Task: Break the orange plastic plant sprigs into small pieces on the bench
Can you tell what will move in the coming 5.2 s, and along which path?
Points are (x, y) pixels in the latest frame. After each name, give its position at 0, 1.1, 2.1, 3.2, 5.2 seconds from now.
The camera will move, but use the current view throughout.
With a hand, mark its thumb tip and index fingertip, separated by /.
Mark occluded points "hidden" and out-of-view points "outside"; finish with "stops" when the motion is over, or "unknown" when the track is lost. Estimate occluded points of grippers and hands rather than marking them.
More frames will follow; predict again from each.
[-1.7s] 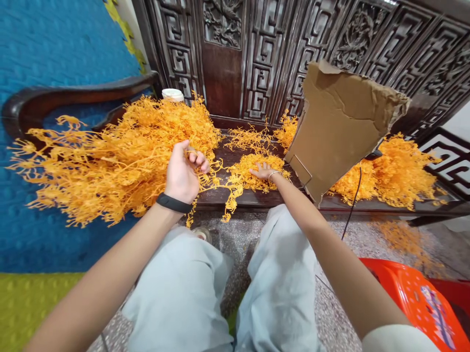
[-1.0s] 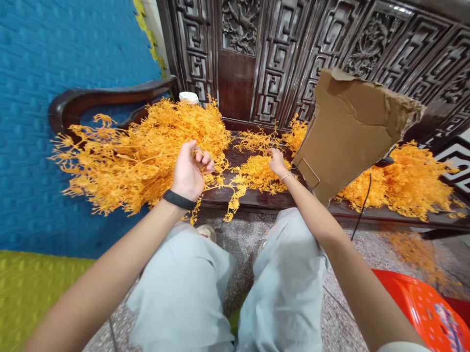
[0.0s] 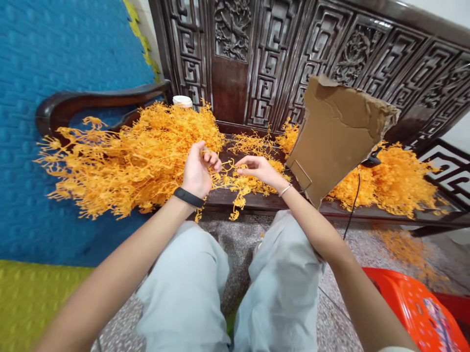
orange plastic plant sprig: (224, 182) (246, 183) (240, 184) (236, 176) (254, 172)
left hand: (204, 139)/(202, 158) (223, 145)/(222, 162) (220, 144)/(217, 159) (220, 140)/(218, 159) (244, 151)/(242, 163)
right hand: (237, 173)/(235, 168) (275, 146)/(270, 147) (269, 161)/(266, 159) (255, 158)/(256, 160) (256, 152)/(259, 153)

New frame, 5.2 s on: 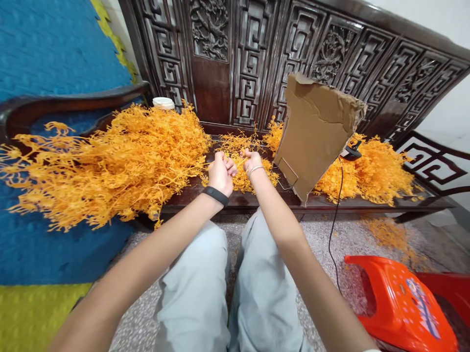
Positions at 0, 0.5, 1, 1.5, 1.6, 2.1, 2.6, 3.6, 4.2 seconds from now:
orange plastic plant sprig: (239, 171) (233, 190) (231, 189) (220, 185) (218, 184) (216, 183) (215, 195) (207, 191) (204, 190)
left hand: (225, 151)/(222, 163) (219, 152)/(215, 170) (214, 151)/(214, 165) (212, 149)/(213, 160) (213, 148)/(217, 159) (206, 145)/(216, 154) (204, 143)/(205, 162) (195, 146)/(194, 164) (181, 140)/(191, 162)
right hand: (241, 151)/(244, 152) (270, 149)/(269, 151) (266, 171)/(268, 167) (232, 165)/(243, 171) (223, 178)/(233, 174) (225, 170)/(225, 170) (224, 160)/(223, 161) (273, 162)/(271, 158) (260, 161)/(261, 151)

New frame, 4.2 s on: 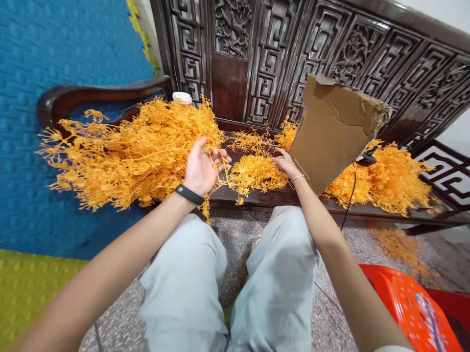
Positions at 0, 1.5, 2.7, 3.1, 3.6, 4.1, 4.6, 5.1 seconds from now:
orange plastic plant sprig: (222, 183) (239, 169) (248, 166) (248, 167) (251, 191) (246, 187) (231, 177) (227, 179)
left hand: (205, 133)/(212, 154) (225, 142)/(226, 159) (229, 146)/(231, 159) (228, 146)/(231, 158) (242, 152)/(241, 168) (233, 148)/(233, 162) (212, 142)/(215, 156) (207, 142)/(209, 156)
right hand: (273, 159)/(274, 149) (259, 149)/(261, 149) (255, 145)/(255, 144) (251, 145)/(251, 144) (280, 154)/(280, 155) (279, 165)/(279, 161) (270, 150)/(262, 168) (251, 172)/(255, 173)

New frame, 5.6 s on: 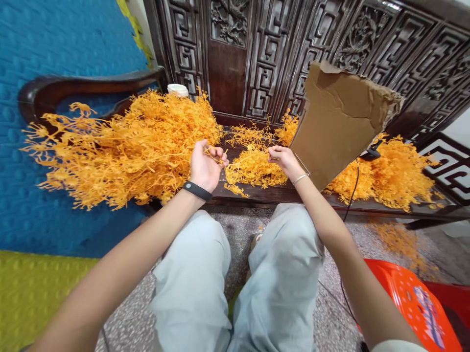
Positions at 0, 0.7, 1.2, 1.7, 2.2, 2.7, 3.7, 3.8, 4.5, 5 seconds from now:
orange plastic plant sprig: (239, 165) (253, 164) (244, 180) (229, 178) (224, 176) (225, 177) (234, 169) (234, 169) (239, 164) (240, 161)
left hand: (206, 137)/(208, 154) (233, 146)/(233, 156) (229, 137)/(224, 152) (211, 126)/(217, 146) (206, 131)/(207, 152) (207, 131)/(205, 153) (213, 142)/(213, 156) (216, 142)/(216, 156) (220, 142)/(221, 156) (222, 141)/(223, 155)
right hand: (267, 151)/(269, 153) (269, 144)/(268, 145) (282, 144)/(281, 145) (277, 153)/(278, 152) (273, 156)/(275, 156) (255, 163)/(245, 166) (258, 148)/(267, 149) (259, 147)/(266, 148) (255, 136)/(260, 139) (256, 136)/(257, 136)

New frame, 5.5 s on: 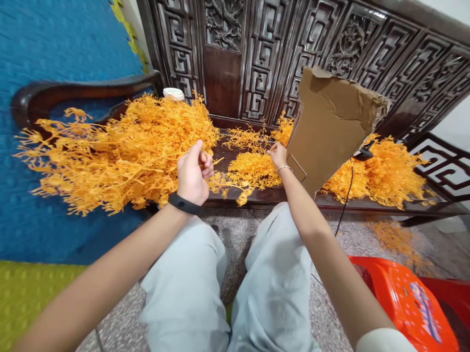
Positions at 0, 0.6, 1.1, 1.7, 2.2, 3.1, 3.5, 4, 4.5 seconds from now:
orange plastic plant sprig: (224, 184) (212, 180) (211, 179) (216, 174) (233, 172) (235, 186) (228, 181) (223, 178) (218, 174)
left hand: (203, 138)/(203, 161) (184, 138)/(186, 159) (179, 140)/(183, 159) (182, 142)/(186, 157) (206, 143)/(206, 160) (209, 144)/(210, 162) (201, 143)/(202, 160) (194, 140)/(195, 158) (184, 143)/(189, 156)
right hand: (268, 152)/(271, 151) (266, 151)/(267, 150) (241, 181)/(235, 174) (255, 160)/(262, 162) (265, 149)/(268, 150) (285, 146)/(284, 151) (278, 157)/(283, 158) (273, 155)/(276, 157) (243, 174)/(244, 177)

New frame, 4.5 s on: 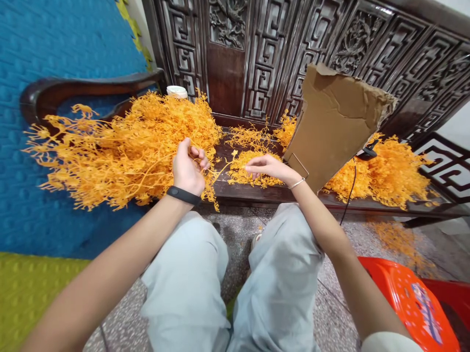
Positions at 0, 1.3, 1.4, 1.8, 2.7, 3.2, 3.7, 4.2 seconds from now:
orange plastic plant sprig: (221, 171) (220, 168) (220, 168) (222, 167) (238, 172) (250, 171) (232, 177) (221, 173)
left hand: (188, 140)/(193, 153) (185, 140)/(188, 152) (184, 140)/(188, 153) (184, 139)/(190, 152) (207, 143)/(208, 154) (232, 149)/(233, 160) (216, 139)/(218, 155) (195, 137)/(195, 154)
right hand: (246, 171)/(247, 175) (247, 169)/(252, 159) (248, 169)/(253, 160) (253, 159)/(251, 154) (269, 146)/(271, 145) (271, 141)/(272, 141) (273, 151)/(277, 152) (265, 156)/(265, 157)

